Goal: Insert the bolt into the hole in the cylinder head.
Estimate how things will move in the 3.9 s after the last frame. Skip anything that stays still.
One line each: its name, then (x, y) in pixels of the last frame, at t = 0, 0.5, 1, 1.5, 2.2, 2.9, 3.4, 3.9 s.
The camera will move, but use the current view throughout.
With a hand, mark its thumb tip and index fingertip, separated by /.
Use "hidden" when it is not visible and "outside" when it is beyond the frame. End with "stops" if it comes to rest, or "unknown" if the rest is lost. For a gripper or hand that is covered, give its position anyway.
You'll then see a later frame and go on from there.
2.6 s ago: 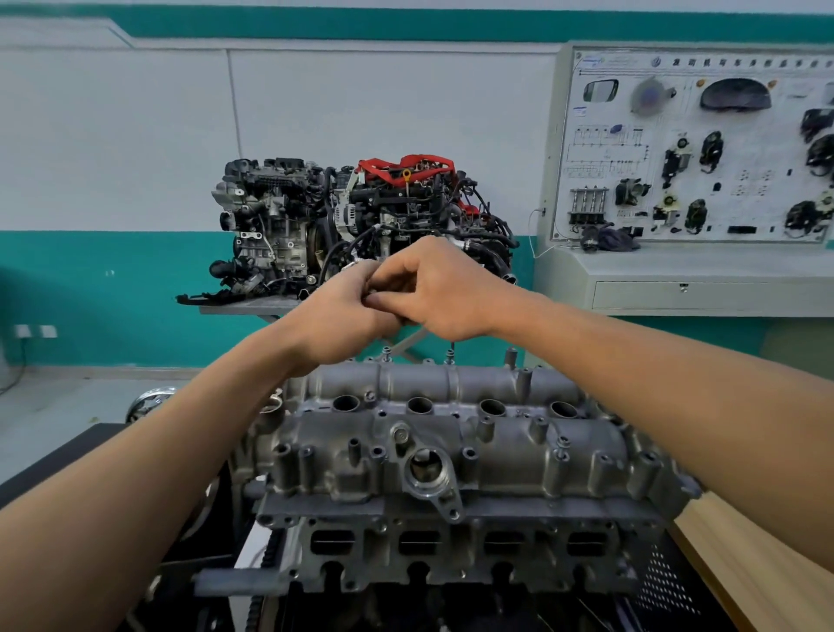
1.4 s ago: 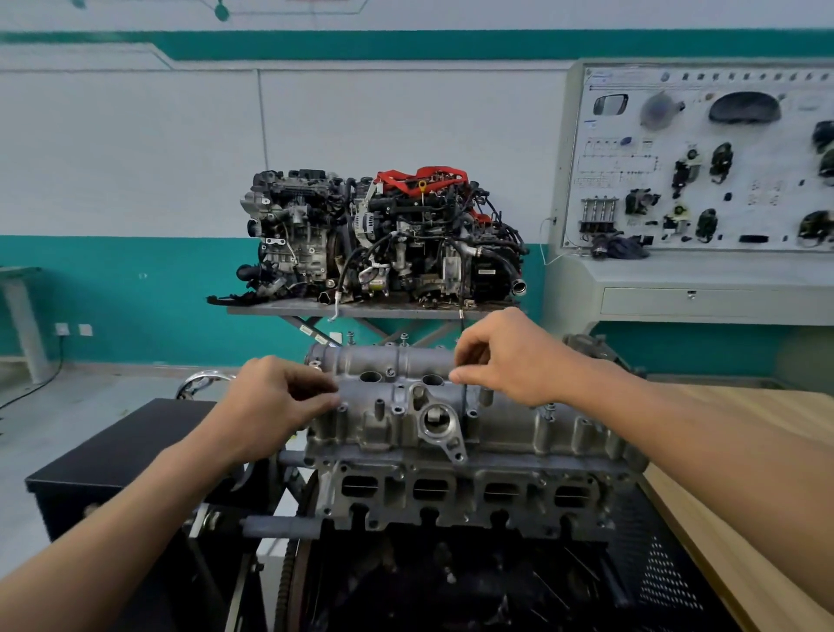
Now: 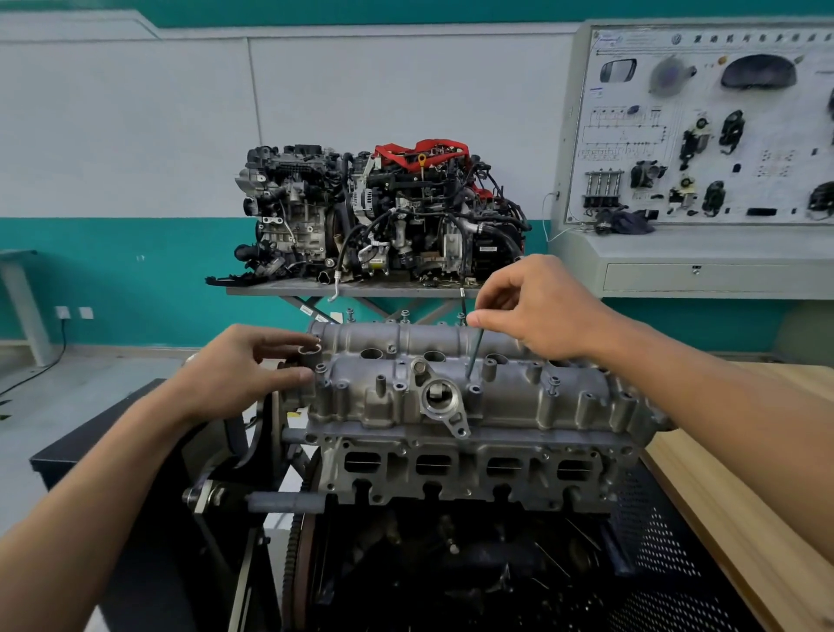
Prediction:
long steel bolt: (474, 349) (471, 356) (480, 354) (476, 367) hidden hidden hidden hidden
left hand: (316, 381)/(324, 347) (325, 372)/(340, 372) (339, 365)/(338, 354) (323, 370)/(349, 347) (339, 286)/(353, 317) (360, 325)/(353, 342) (290, 340)/(292, 345) (294, 356)/(289, 378)
right hand: (466, 318)/(476, 318) (464, 320)/(473, 322) (472, 319)/(479, 319) (463, 337)/(468, 334) (452, 372)/(499, 367) (447, 366)/(490, 369) (400, 324)/(450, 330) (307, 368)/(334, 362)

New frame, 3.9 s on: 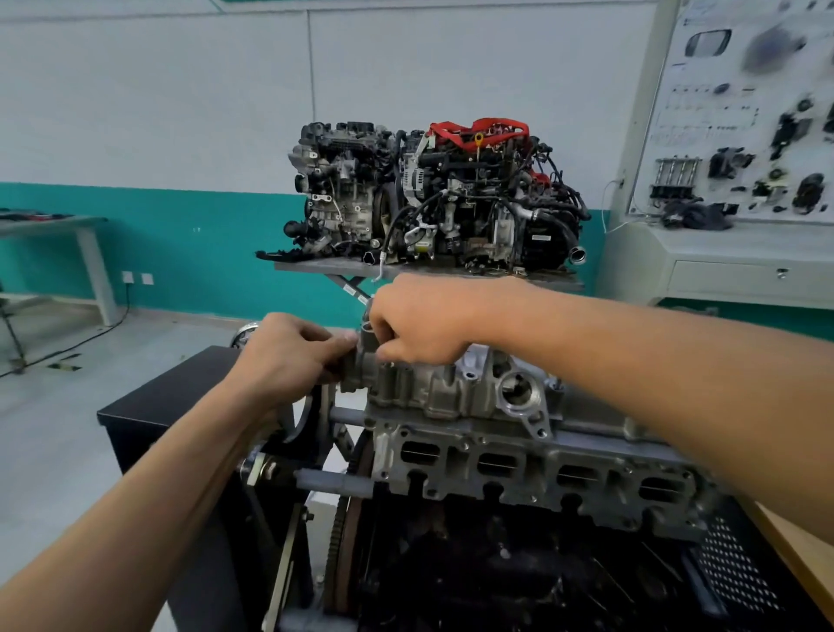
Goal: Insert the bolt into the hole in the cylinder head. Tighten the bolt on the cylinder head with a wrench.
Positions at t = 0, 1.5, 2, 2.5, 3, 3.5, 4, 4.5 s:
left hand: (356, 333)/(349, 356) (369, 293)/(365, 315) outside outside outside outside outside outside
right hand: (372, 348)/(398, 343) (383, 254)/(454, 289) outside outside outside outside outside outside

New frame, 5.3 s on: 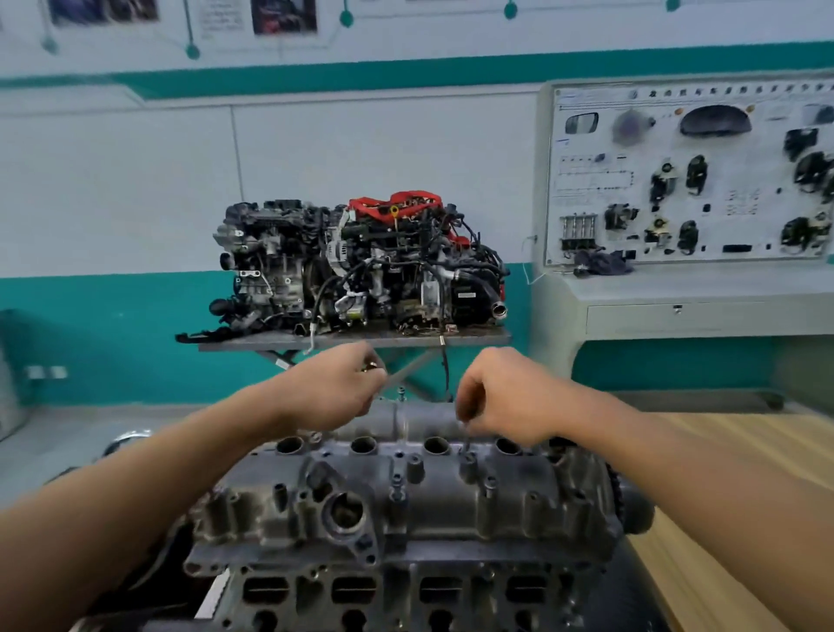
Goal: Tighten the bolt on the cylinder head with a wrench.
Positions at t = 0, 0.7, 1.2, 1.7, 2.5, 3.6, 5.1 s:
short steel bolt: (370, 366) (394, 414) (391, 418) (388, 412) hidden hidden (397, 449)
left hand: (386, 364)/(381, 381) (424, 424)/(405, 425) (424, 430)/(401, 432) (417, 417)/(401, 420) (425, 440)/(413, 435) (347, 386)/(342, 403) (304, 359)/(320, 362)
right hand: (469, 423)/(459, 420) (451, 432)/(471, 439) (451, 430)/(486, 432) (457, 436)/(483, 439) (434, 400)/(464, 410) (395, 450)/(395, 450) (301, 379)/(300, 388)

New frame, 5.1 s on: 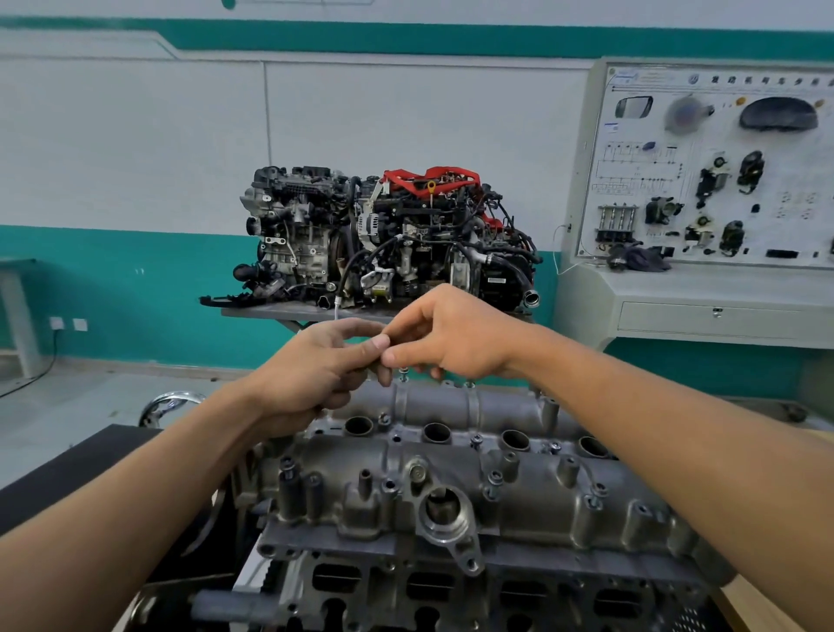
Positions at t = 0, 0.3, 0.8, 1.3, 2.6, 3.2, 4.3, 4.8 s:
left hand: (389, 335)/(399, 340) (349, 350)/(370, 354) (323, 370)/(354, 355) (319, 372)/(354, 355) (302, 272)/(361, 319) (301, 278)/(337, 318) (295, 318)/(318, 353) (293, 315)/(314, 347)
right hand: (384, 358)/(382, 366) (404, 411)/(402, 409) (423, 394)/(429, 396) (382, 428)/(418, 424) (311, 363)/(322, 377) (315, 373)/(325, 374) (327, 413)/(325, 418) (330, 411)/(334, 419)

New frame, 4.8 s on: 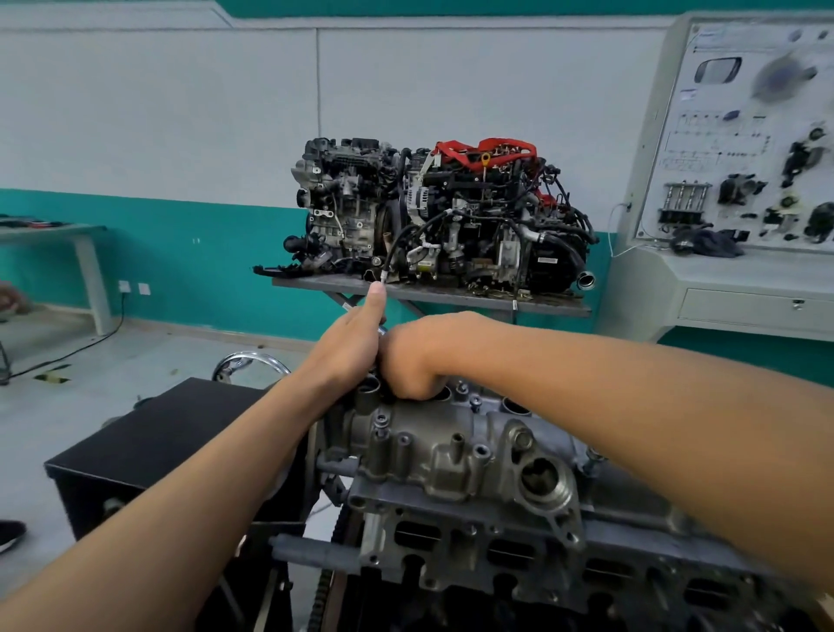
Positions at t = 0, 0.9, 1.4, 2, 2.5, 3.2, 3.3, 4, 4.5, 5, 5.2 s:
chrome extension bar with bit socket: hidden hidden hidden outside outside outside outside outside (458, 277) (403, 299) (403, 302)
left hand: (377, 277)/(388, 313) (384, 280)/(398, 319) (387, 281)/(393, 312) outside outside outside outside outside (479, 311)/(474, 310) (418, 319)/(425, 323) (417, 323)/(425, 326)
right hand: (408, 376)/(409, 384) (405, 376)/(412, 384) (400, 373)/(388, 375) outside outside outside outside outside (462, 247)/(450, 270) (401, 265)/(387, 275) (401, 272)/(389, 281)

